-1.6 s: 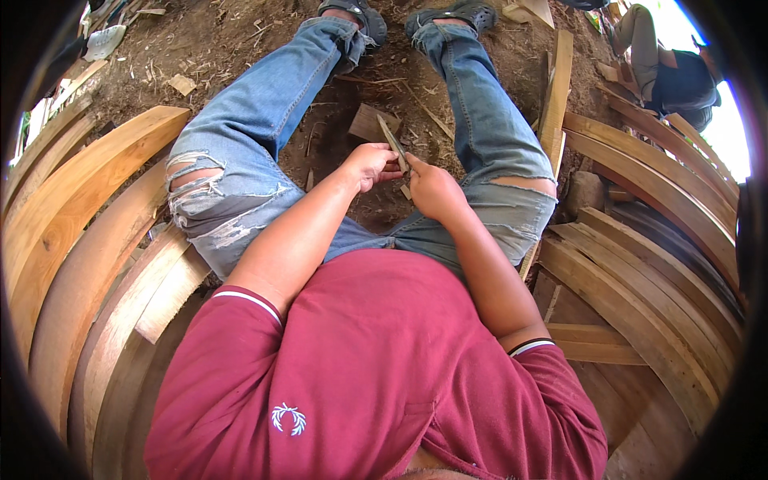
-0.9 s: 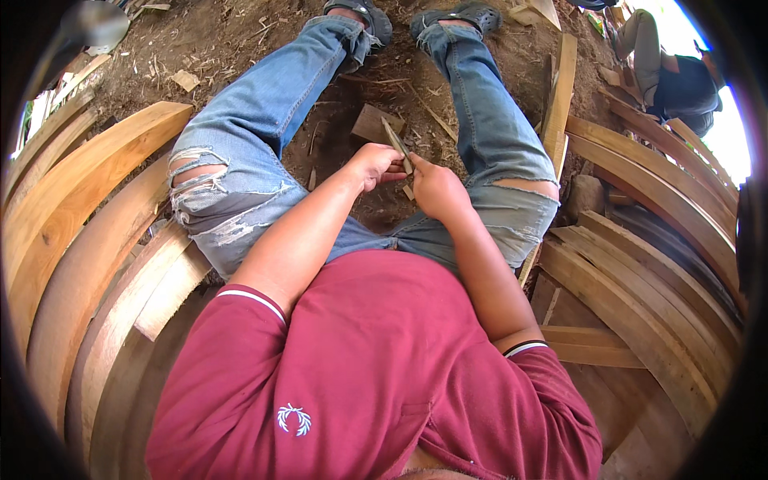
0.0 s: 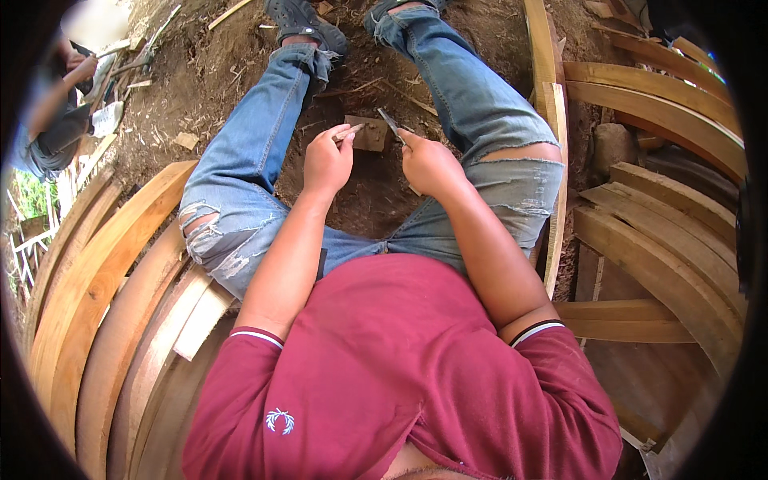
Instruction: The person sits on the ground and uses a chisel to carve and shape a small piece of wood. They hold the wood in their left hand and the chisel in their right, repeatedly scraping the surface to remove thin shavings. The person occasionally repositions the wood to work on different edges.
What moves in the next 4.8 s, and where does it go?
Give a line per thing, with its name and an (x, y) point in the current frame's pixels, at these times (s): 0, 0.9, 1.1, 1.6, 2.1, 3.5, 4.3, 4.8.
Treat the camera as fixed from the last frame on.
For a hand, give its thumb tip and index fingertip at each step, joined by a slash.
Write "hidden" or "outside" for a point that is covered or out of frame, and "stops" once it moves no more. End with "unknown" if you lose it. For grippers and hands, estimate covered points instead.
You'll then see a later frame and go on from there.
small wooden stick: (347, 132) (340, 121) (341, 124) (363, 135) (374, 142) stops
blue-handled chisel: (395, 128) (401, 111) (395, 120) (394, 139) (390, 150) stops
left hand: (351, 135)/(348, 128) (349, 120)/(343, 118) (348, 122)/(343, 121) (367, 142)/(358, 139) (389, 157)/(387, 156) (386, 153)/(397, 155) stops
right hand: (408, 147)/(404, 132) (414, 135)/(411, 123) (410, 143)/(408, 134) (409, 158)/(404, 153) (406, 163)/(398, 150) stops

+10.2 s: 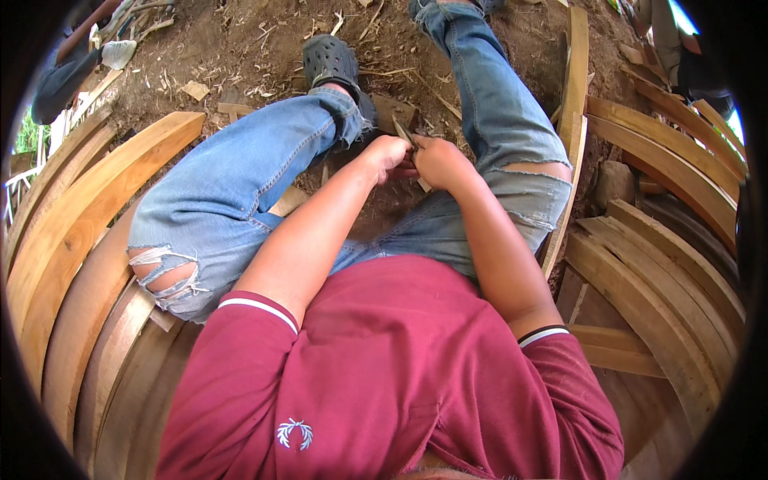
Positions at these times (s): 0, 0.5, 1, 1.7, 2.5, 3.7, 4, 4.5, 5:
small wooden stick: (402, 133) (403, 133) (400, 133) (401, 135) (436, 94) (434, 104) (432, 100) (431, 100) (404, 108)
blue-handled chisel: (413, 144) (412, 142) (411, 143) (412, 144) (490, 79) (494, 85) (491, 84) (488, 86) (435, 76)
left hand: (414, 144)/(422, 150) (414, 146)/(422, 150) (410, 144)/(418, 148) (413, 146)/(420, 151) (419, 127)/(421, 100) (409, 125)/(414, 105) (406, 123)/(409, 105) stops
right hand: (425, 156)/(417, 142) (423, 154)/(415, 140) (424, 157)/(418, 143) (422, 159)/(414, 145) (463, 89)/(477, 76) (474, 87)/(484, 74) (467, 90)/(482, 74) (461, 90)/(479, 77) (415, 109)/(434, 83)

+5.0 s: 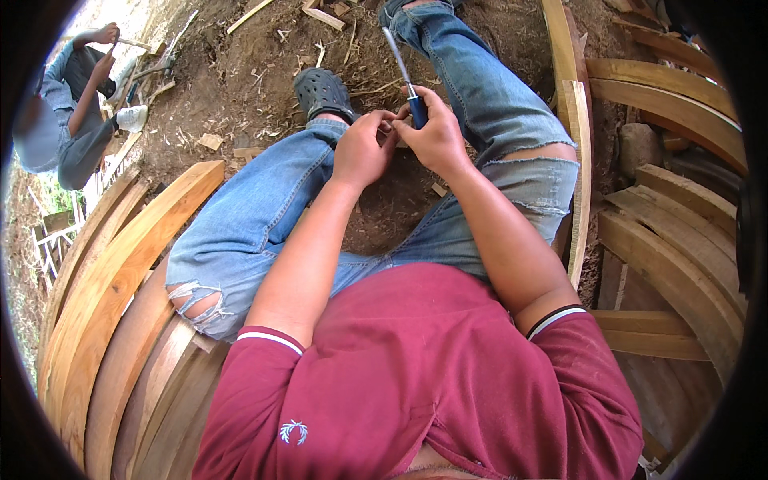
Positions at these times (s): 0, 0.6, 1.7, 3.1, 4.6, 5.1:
small wooden stick: (389, 124) (365, 132) (396, 145) (408, 146) stops
blue-handled chisel: (408, 84) (405, 138) (407, 154) (420, 153) stops
left hand: (396, 133)/(391, 122) (363, 136)/(355, 131) (395, 160)/(401, 160) (416, 157)/(415, 140) (420, 163)/(415, 144) (416, 162)/(407, 141)
right hand: (397, 122)/(410, 92) (417, 154)/(417, 140) (424, 178)/(420, 161) (428, 169)/(425, 151) stops

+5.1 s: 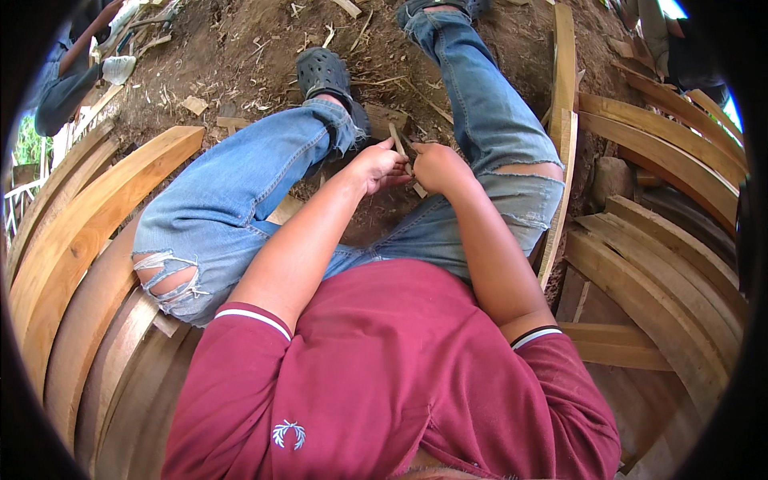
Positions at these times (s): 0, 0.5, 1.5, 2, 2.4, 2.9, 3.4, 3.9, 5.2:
left hand: (407, 159)/(399, 138) (407, 159)/(396, 138) (409, 158)/(407, 149) (412, 162)/(411, 150) (413, 161)/(413, 152) (413, 158)/(418, 162) (403, 147)/(409, 159) stops

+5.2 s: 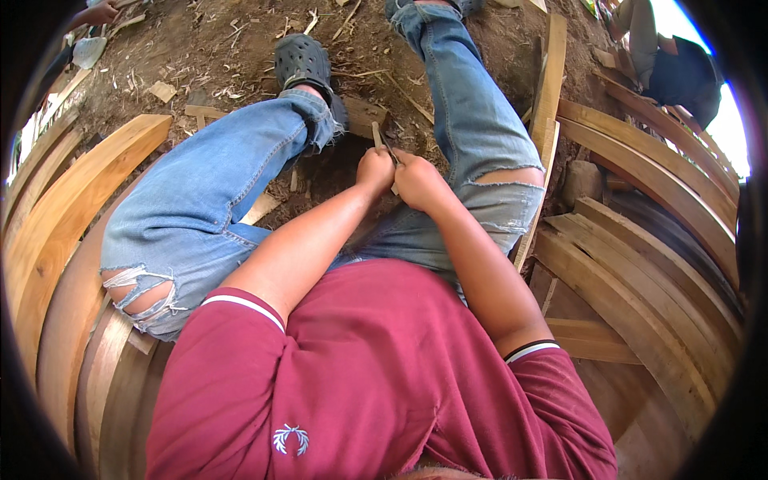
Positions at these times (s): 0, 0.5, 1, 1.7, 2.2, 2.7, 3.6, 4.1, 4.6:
right hand: (403, 165)/(397, 151) (398, 160)/(395, 148) (402, 164)/(395, 155) (396, 159)/(391, 145) (403, 161)/(395, 148) (398, 154)/(392, 146) (397, 158)/(386, 151) (391, 157)/(389, 149) (388, 157)/(385, 149)

